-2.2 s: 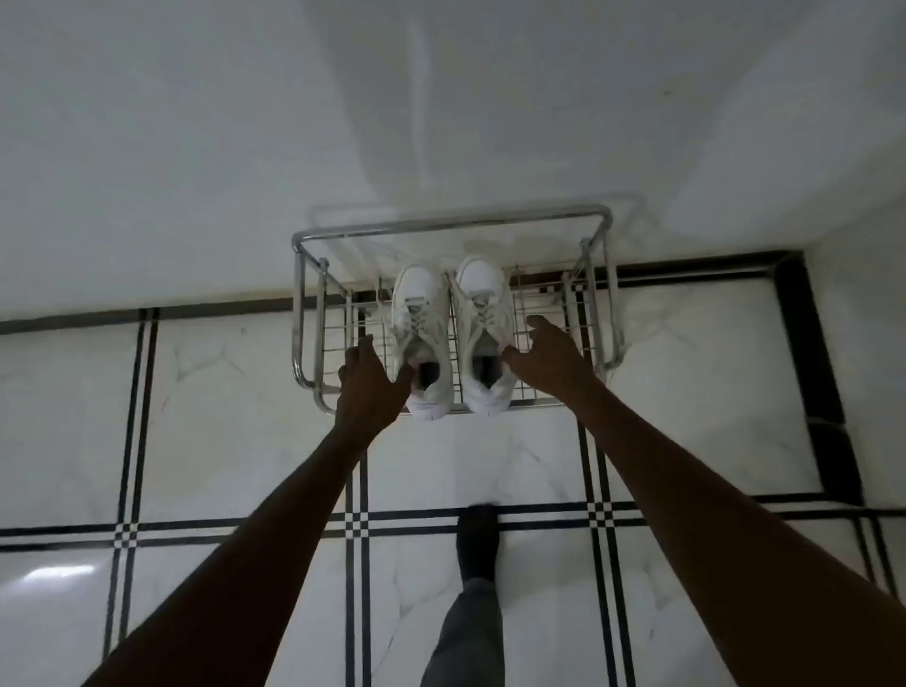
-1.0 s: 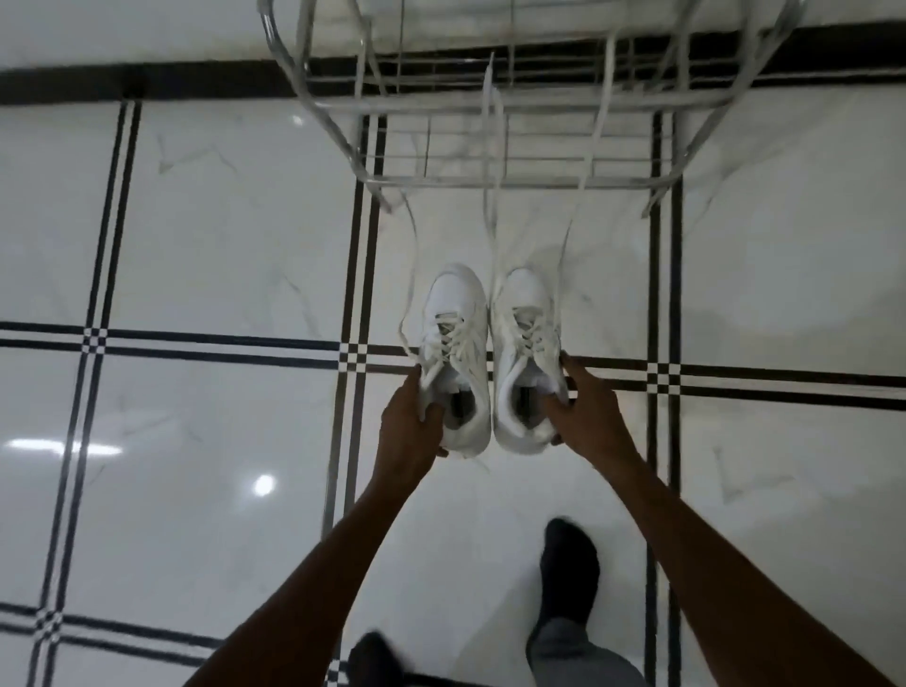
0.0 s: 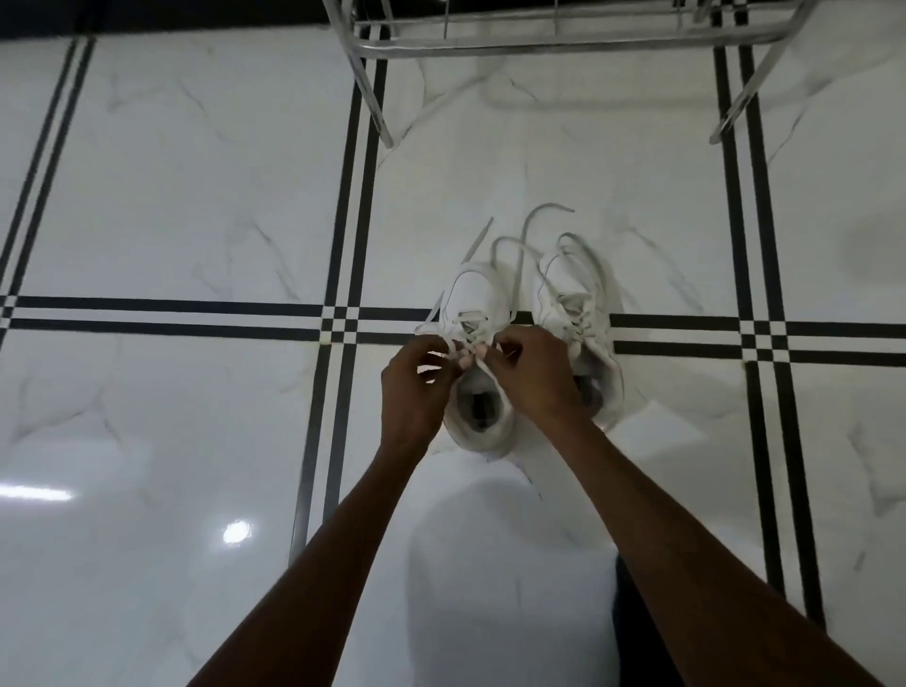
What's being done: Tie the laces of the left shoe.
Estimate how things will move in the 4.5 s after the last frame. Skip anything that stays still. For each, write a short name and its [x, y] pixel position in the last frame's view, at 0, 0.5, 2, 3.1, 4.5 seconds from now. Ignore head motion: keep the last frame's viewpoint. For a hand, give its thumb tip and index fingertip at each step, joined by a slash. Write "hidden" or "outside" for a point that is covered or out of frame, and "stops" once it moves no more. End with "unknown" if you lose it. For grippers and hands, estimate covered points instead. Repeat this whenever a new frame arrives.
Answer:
white left sneaker: [477, 357] [469, 366] [462, 376] [467, 368] [463, 384]
left hand: [466, 358]/[456, 353] [440, 347]/[436, 344] [413, 311]/[410, 307] [387, 380]/[414, 358] [443, 320]/[464, 305]
right hand: [483, 347]/[490, 354] [494, 333]/[502, 332] [471, 305]/[474, 306] [525, 362]/[520, 363] [464, 320]/[472, 311]

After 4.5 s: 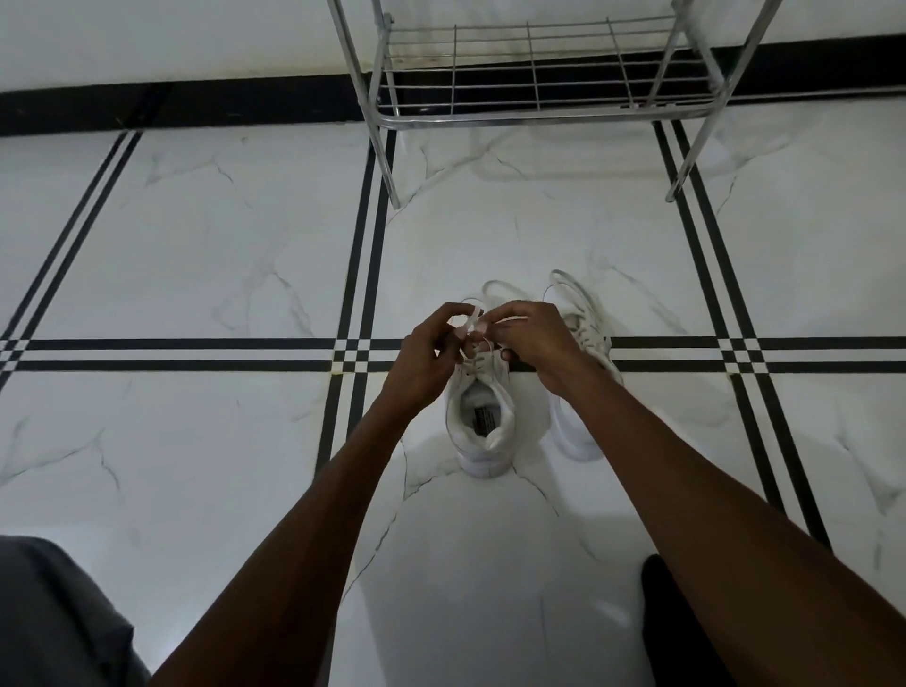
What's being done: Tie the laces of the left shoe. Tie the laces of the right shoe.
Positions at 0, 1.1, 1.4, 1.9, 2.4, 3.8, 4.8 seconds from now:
white left sneaker: [480, 387] [478, 389] [477, 386] [471, 385] [473, 385] [431, 369] [431, 369]
white right sneaker: [582, 373] [582, 373] [582, 373] [582, 373] [582, 373] [583, 376] [549, 389]
left hand: [459, 330]/[477, 316] [458, 341]/[474, 324] [411, 365]/[428, 359] [390, 391]/[407, 383] [431, 374]/[442, 368] [509, 331]/[510, 343] [519, 361]/[520, 361]
right hand: [478, 330]/[484, 324] [477, 337]/[482, 332] [521, 354]/[531, 352] [557, 355]/[555, 362] [521, 377]/[504, 370] [558, 319]/[554, 321] [584, 361]/[587, 367]

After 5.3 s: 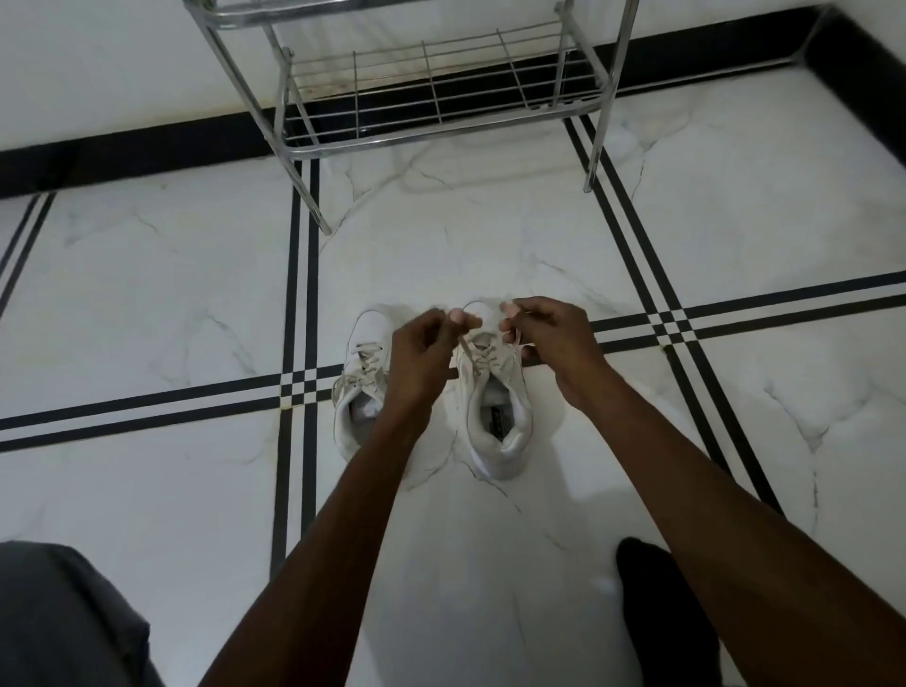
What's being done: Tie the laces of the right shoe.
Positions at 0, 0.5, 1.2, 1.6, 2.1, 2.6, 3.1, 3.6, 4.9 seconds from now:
left hand: [463, 310]/[475, 327] [477, 313]/[480, 343] [366, 380]/[358, 383] [445, 376]/[460, 352] [461, 376]/[460, 362] [427, 384]/[447, 386] [436, 396]/[453, 399] [447, 353]/[447, 379] [472, 340]/[454, 317]
right hand: [509, 310]/[503, 311] [489, 345]/[495, 345] [550, 356]/[554, 370] [521, 371]/[513, 348] [522, 367]/[515, 373] [533, 369]/[525, 367] [535, 381]/[529, 383] [530, 366]/[530, 385] [489, 324]/[484, 320]

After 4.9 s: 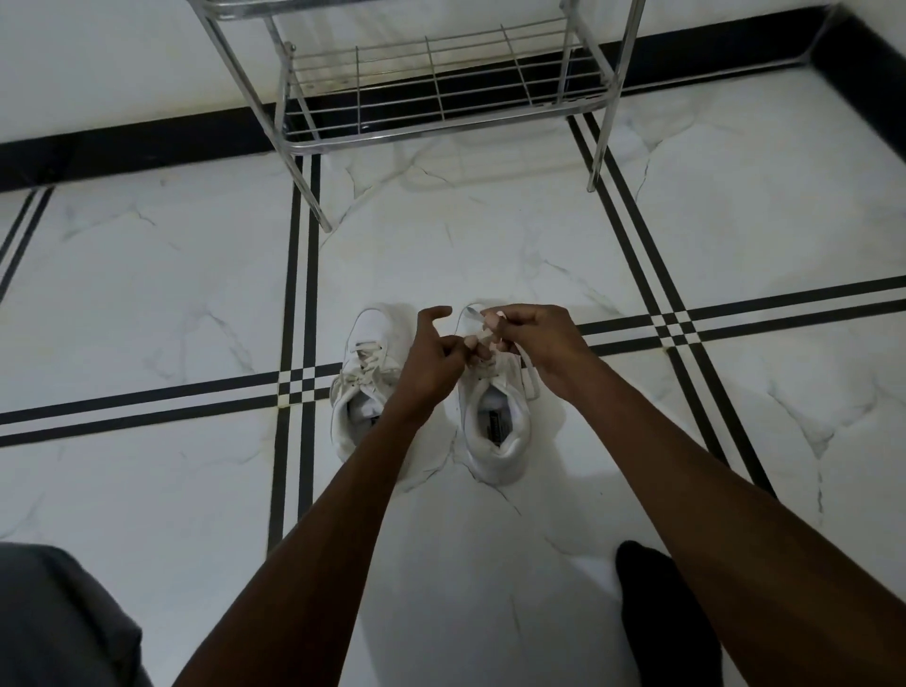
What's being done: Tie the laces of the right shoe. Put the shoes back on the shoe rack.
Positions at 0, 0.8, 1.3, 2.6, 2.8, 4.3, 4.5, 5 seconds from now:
white left sneaker: [368, 387] [368, 387] [368, 387] [368, 387] [368, 387] outside outside outside
white right sneaker: [493, 392] [490, 392] [490, 394] [496, 389] [493, 390] outside outside outside
left hand: [472, 340]/[454, 316] [464, 348]/[470, 342] [410, 396]/[422, 389] [431, 398]/[447, 398] [421, 356]/[402, 327] [362, 5]/outside outside outside
right hand: [489, 323]/[485, 320] [511, 346]/[522, 341] [559, 368]/[565, 380] [539, 376]/[532, 371] [506, 379]/[519, 361] outside outside outside

